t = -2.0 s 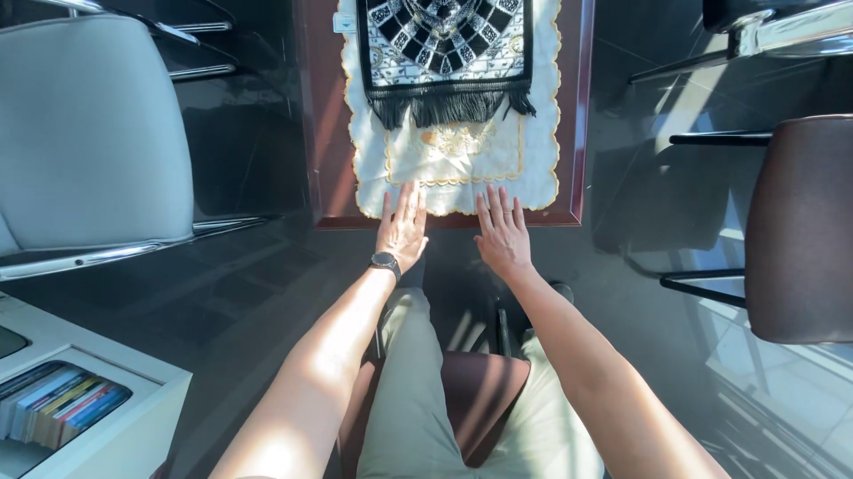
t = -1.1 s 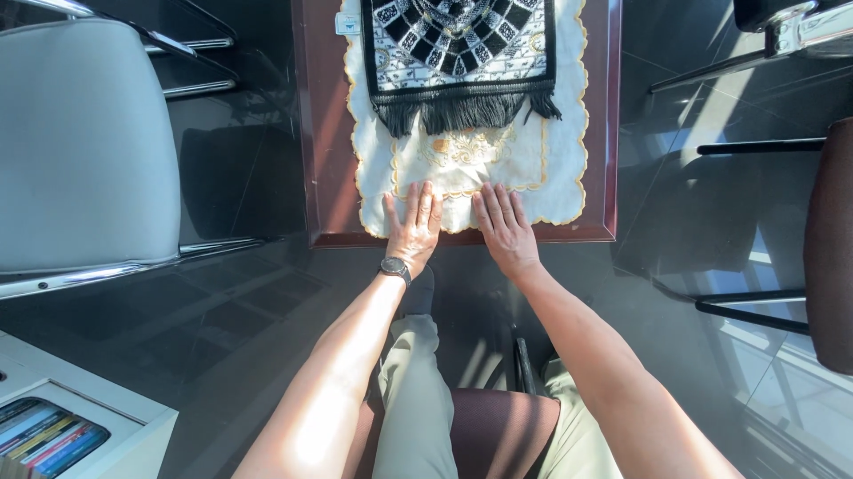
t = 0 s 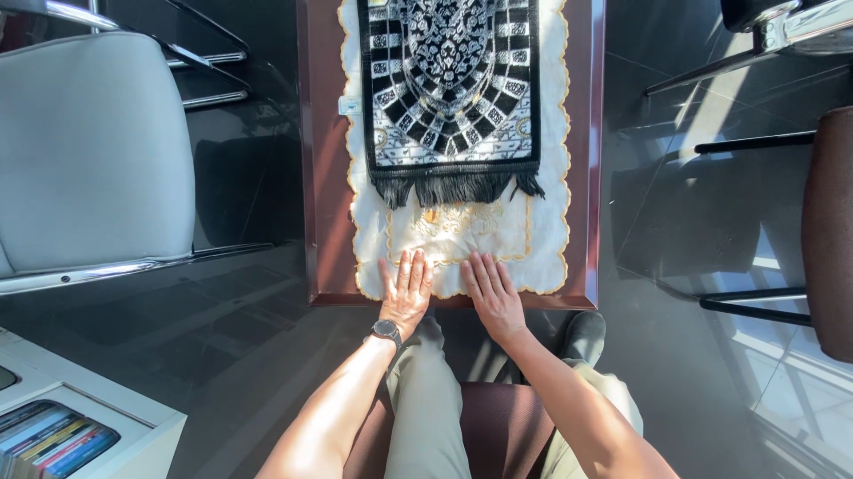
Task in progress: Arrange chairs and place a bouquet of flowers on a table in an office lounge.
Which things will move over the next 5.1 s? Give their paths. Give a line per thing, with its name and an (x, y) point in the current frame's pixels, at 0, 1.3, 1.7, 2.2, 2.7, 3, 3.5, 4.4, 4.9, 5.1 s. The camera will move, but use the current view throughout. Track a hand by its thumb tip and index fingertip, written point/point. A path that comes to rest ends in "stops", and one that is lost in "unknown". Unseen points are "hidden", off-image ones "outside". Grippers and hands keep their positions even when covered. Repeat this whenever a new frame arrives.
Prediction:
left hand: (421, 285)/(428, 259) (757, 292)/(763, 216) outside outside outside unknown
right hand: (478, 290)/(468, 261) outside outside outside outside unknown

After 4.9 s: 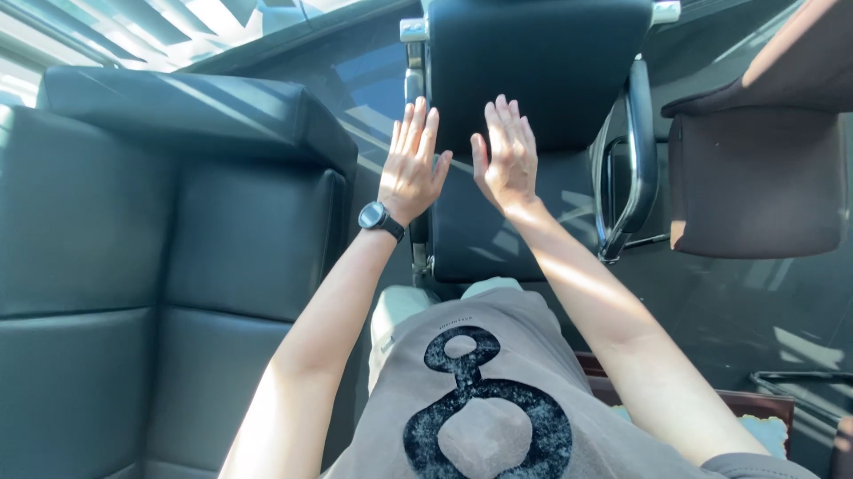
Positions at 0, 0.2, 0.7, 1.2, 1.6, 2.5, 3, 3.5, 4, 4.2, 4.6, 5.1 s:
bouquet of purple and cream flowers: hidden hidden hidden hidden hidden (610, 84) (616, 94) (611, 82) (645, 124) (619, 76) (647, 107) (652, 184)
left hand: (446, 154)/(432, 108) (449, 149)/(435, 103) (457, 138)/(451, 93) (488, 121)/(487, 69) (521, 126)/(525, 80) (549, 82)/(559, 59) (572, 70)/(581, 52) (555, 92)/(558, 82) (572, 128)/(576, 122) (549, 90)/(551, 90) (572, 115)/(581, 111) (582, 170)/(584, 169)
right hand: (479, 137)/(490, 105) (485, 131)/(498, 100) (532, 165)/(559, 141) (526, 149)/(554, 125) (542, 141)/(571, 119) (644, 144)/(652, 123) (651, 142)/(650, 117) (602, 126)/(629, 108) (614, 165)/(634, 158) (593, 124)/(609, 113) (612, 157)/(621, 147) (612, 217)/(632, 217)

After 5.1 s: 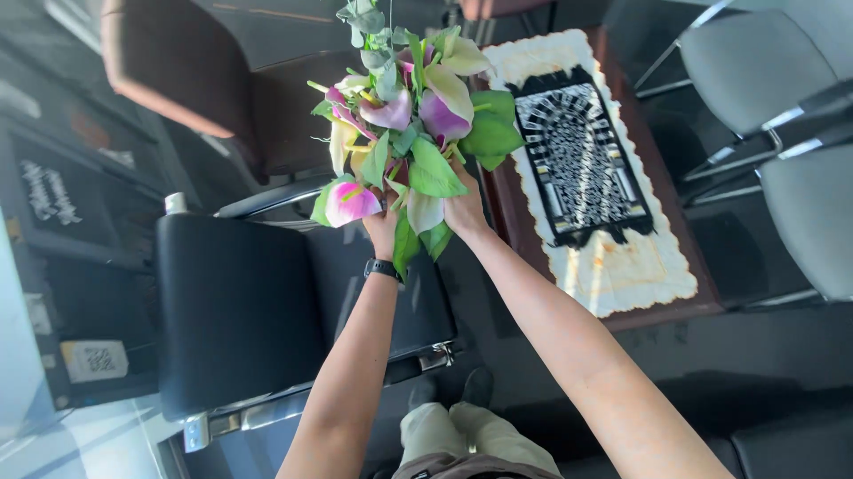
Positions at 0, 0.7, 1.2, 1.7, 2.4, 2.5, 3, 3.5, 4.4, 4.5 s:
bouquet of purple and cream flowers: (411, 136) (385, 122) (347, 93) (380, 102) (391, 127) (391, 127) (393, 131) (391, 127) stops
left hand: (392, 190)/(391, 188) (364, 175)/(366, 174) (315, 157)/(316, 148) (363, 156)/(364, 154) (379, 163)/(381, 163) (380, 162)/(381, 161) (385, 165)/(386, 162) (382, 165)/(380, 161) (465, 156)/(450, 128) (500, 159)/(484, 130)
right hand: (437, 166)/(438, 151) (398, 152)/(406, 132) (350, 131)/(360, 118) (394, 128)/(400, 110) (404, 139)/(405, 127) (403, 138)/(405, 127) (411, 142)/(411, 135) (414, 142)/(416, 129) (524, 136)/(525, 108) (562, 130)/(563, 101)

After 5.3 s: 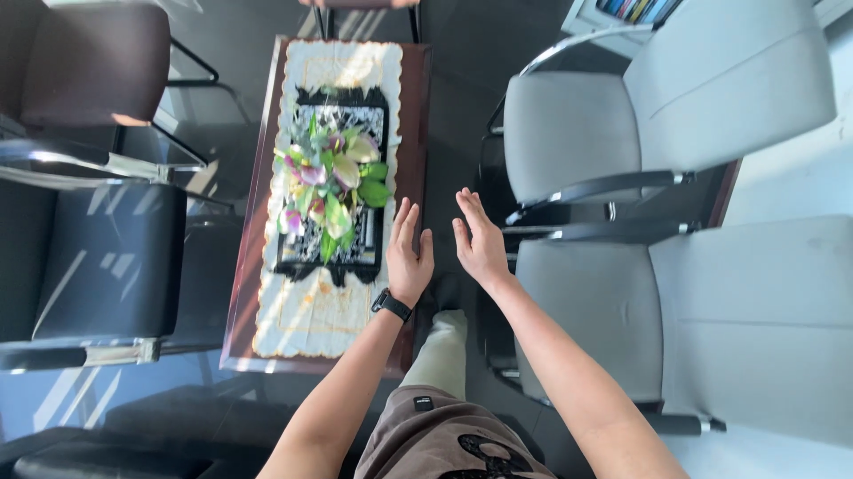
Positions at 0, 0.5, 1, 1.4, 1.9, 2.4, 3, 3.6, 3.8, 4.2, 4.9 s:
left hand: (425, 232)/(414, 206) (441, 104)/(429, 75) (443, 21)/outside outside outside outside outside outside outside outside outside
right hand: (458, 219)/(460, 193) (469, 94)/(469, 66) (468, 8)/outside outside outside outside outside outside outside outside outside

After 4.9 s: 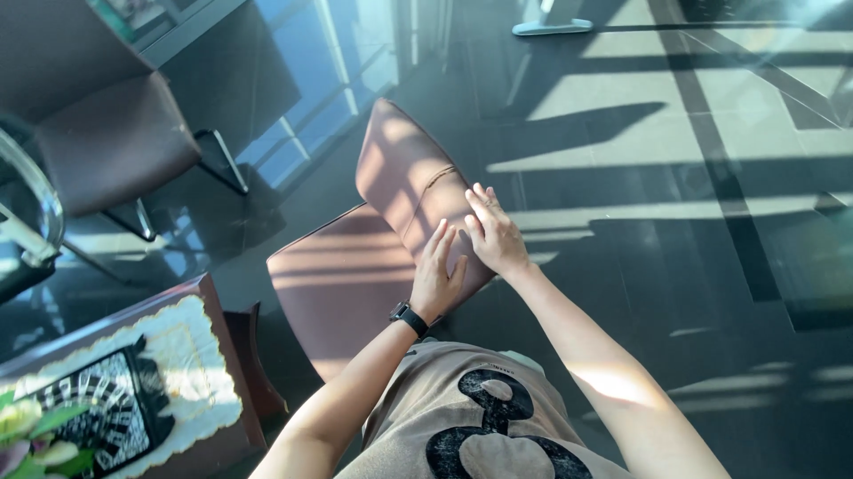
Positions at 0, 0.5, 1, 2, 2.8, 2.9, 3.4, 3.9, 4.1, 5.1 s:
brown armless leather chair: (384, 239) (384, 239) (391, 241) (395, 244) (400, 244) (399, 240) (399, 236) (407, 241) (404, 237) (396, 215)
left hand: (462, 258)/(452, 227) (483, 237)/(447, 206) (511, 216)/(463, 204) (515, 248)/(477, 216) (518, 244)/(477, 213) (519, 240)/(478, 210) (518, 240)/(478, 208) (519, 249)/(480, 215) (520, 247)/(480, 214) (454, 371)/(407, 365)
right hand: (471, 216)/(471, 192) (436, 183)/(424, 159) (437, 176)/(422, 165) (445, 190)/(436, 187) (434, 175)/(424, 125) (432, 172)/(421, 122) (431, 172)/(419, 121) (435, 175)/(422, 128) (436, 174)/(423, 126) (393, 305)/(374, 262)

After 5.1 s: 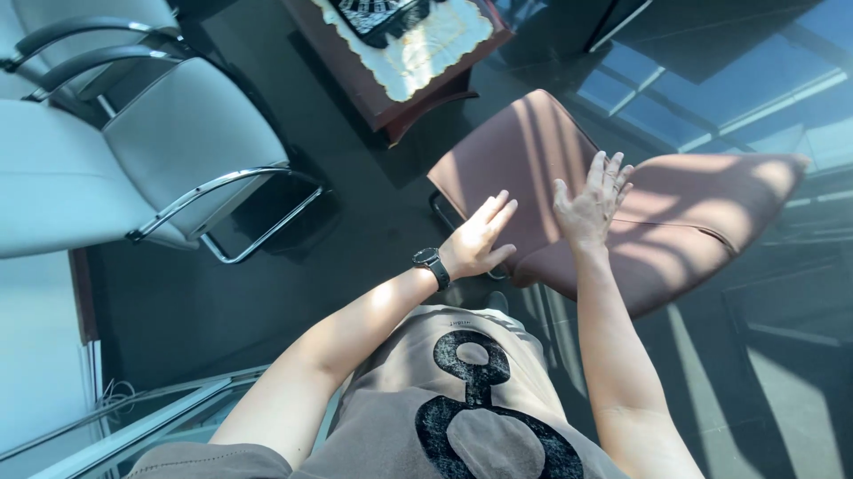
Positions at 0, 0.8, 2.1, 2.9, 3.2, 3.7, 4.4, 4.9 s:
light gray chair with chrome arms: (147, 166) (147, 166) (147, 166) (147, 166) (147, 166) (160, 161) (160, 168) (187, 163)
left hand: (510, 251)/(513, 202) (304, 145)/(281, 107) outside outside outside outside outside outside
right hand: (559, 183)/(605, 153) (310, 105)/(311, 60) (31, 125)/(30, 85) outside outside outside outside outside

